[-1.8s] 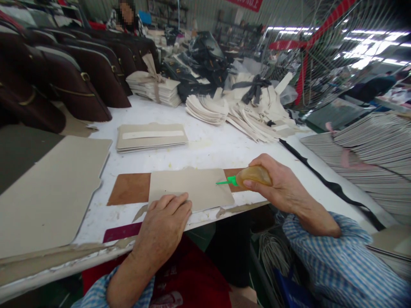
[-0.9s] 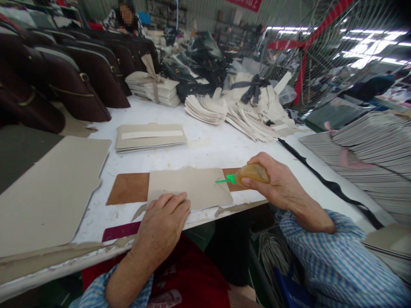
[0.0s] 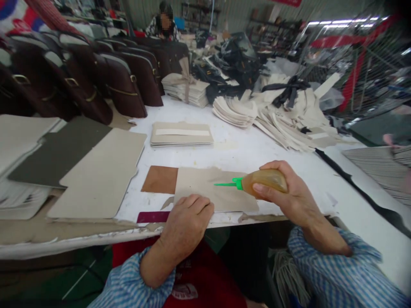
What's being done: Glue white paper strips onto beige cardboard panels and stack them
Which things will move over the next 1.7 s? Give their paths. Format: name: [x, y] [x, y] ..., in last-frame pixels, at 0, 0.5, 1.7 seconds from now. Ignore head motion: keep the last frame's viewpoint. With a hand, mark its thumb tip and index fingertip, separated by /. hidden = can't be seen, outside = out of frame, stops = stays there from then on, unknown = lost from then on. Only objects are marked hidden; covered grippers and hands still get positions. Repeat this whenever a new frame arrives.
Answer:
glue squeeze bottle with green nozzle: [262, 182] [231, 180] [230, 181]
right hand: [251, 184]/[261, 173] [222, 185]/[229, 173] [221, 185]/[229, 176]

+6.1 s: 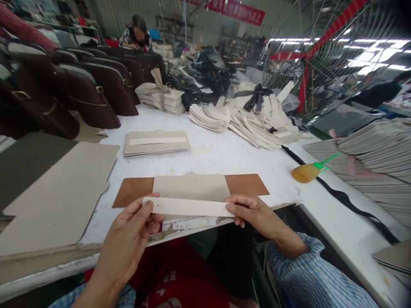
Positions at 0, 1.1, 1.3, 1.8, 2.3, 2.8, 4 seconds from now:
white paper strip: [189, 207] [189, 191] [189, 192] [189, 192] [195, 192] stops
left hand: [158, 204]/[157, 201] [158, 193]/[156, 187] [160, 193]/[158, 187] [161, 193]/[159, 187] [166, 205]/[171, 204] [159, 196]/[161, 192] [160, 197]/[159, 189]
right hand: [225, 207]/[223, 208] [222, 189]/[224, 186] [222, 188]/[224, 187] [222, 189]/[224, 188] [222, 190]/[226, 190] stops

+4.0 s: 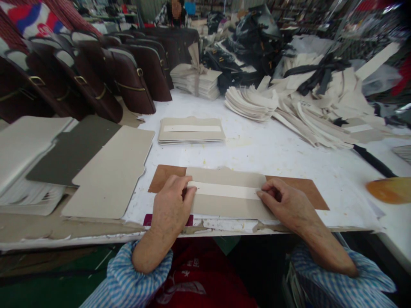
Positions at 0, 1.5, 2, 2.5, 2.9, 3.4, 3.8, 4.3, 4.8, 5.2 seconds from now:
beige cardboard panel: [226, 193] [226, 193] [226, 193] [227, 197] [231, 139] [191, 128] [193, 130] [188, 129] stops
white paper strip: [225, 190] [226, 190] [227, 192] [227, 194] [228, 135] [189, 125] stops
beige cardboard panel: [112, 171] [112, 171] [112, 171] [112, 171] [112, 171] [112, 171] [112, 171] [112, 171] [118, 176] [120, 163]
left hand: [190, 187]/[190, 179] [207, 209]/[201, 192] unknown
right hand: [261, 192]/[264, 194] [270, 207]/[253, 193] unknown

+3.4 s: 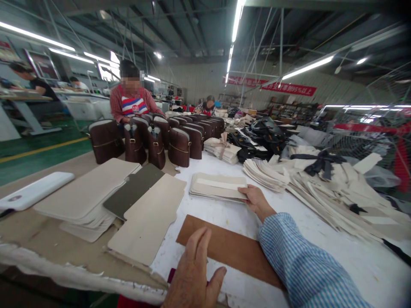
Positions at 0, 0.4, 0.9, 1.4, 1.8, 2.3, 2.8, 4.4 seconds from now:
beige cardboard panel: [150, 218] [150, 218] [150, 218] [155, 215] [170, 208] [244, 259] [247, 252] [248, 252]
left hand: [211, 266]/[209, 232] [214, 271]/[214, 237] [227, 279]/[223, 251] [226, 281]/[235, 262] [227, 279]/[225, 264] outside [237, 287]/[237, 274] [249, 298]/[249, 270]
right hand: [238, 189]/[239, 186] [237, 189]/[238, 186] [214, 194]/[214, 189] [151, 261]/[158, 244] [192, 208]/[182, 209] [294, 271]/[283, 266] [283, 252]/[278, 245] outside

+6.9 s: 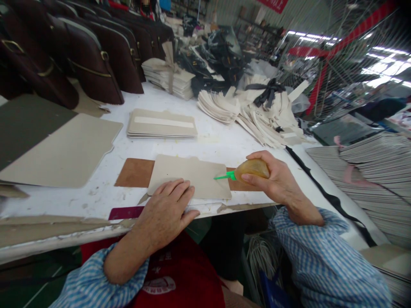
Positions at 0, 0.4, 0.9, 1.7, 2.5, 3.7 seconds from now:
glue squeeze bottle with green nozzle: [251, 171] [256, 172] [247, 169] [198, 167] [201, 166] [202, 166]
right hand: [241, 175]/[247, 163] [246, 177]/[251, 165] [236, 171]/[246, 160] [189, 173]/[195, 158] [193, 171]/[197, 156] [193, 171]/[200, 154]

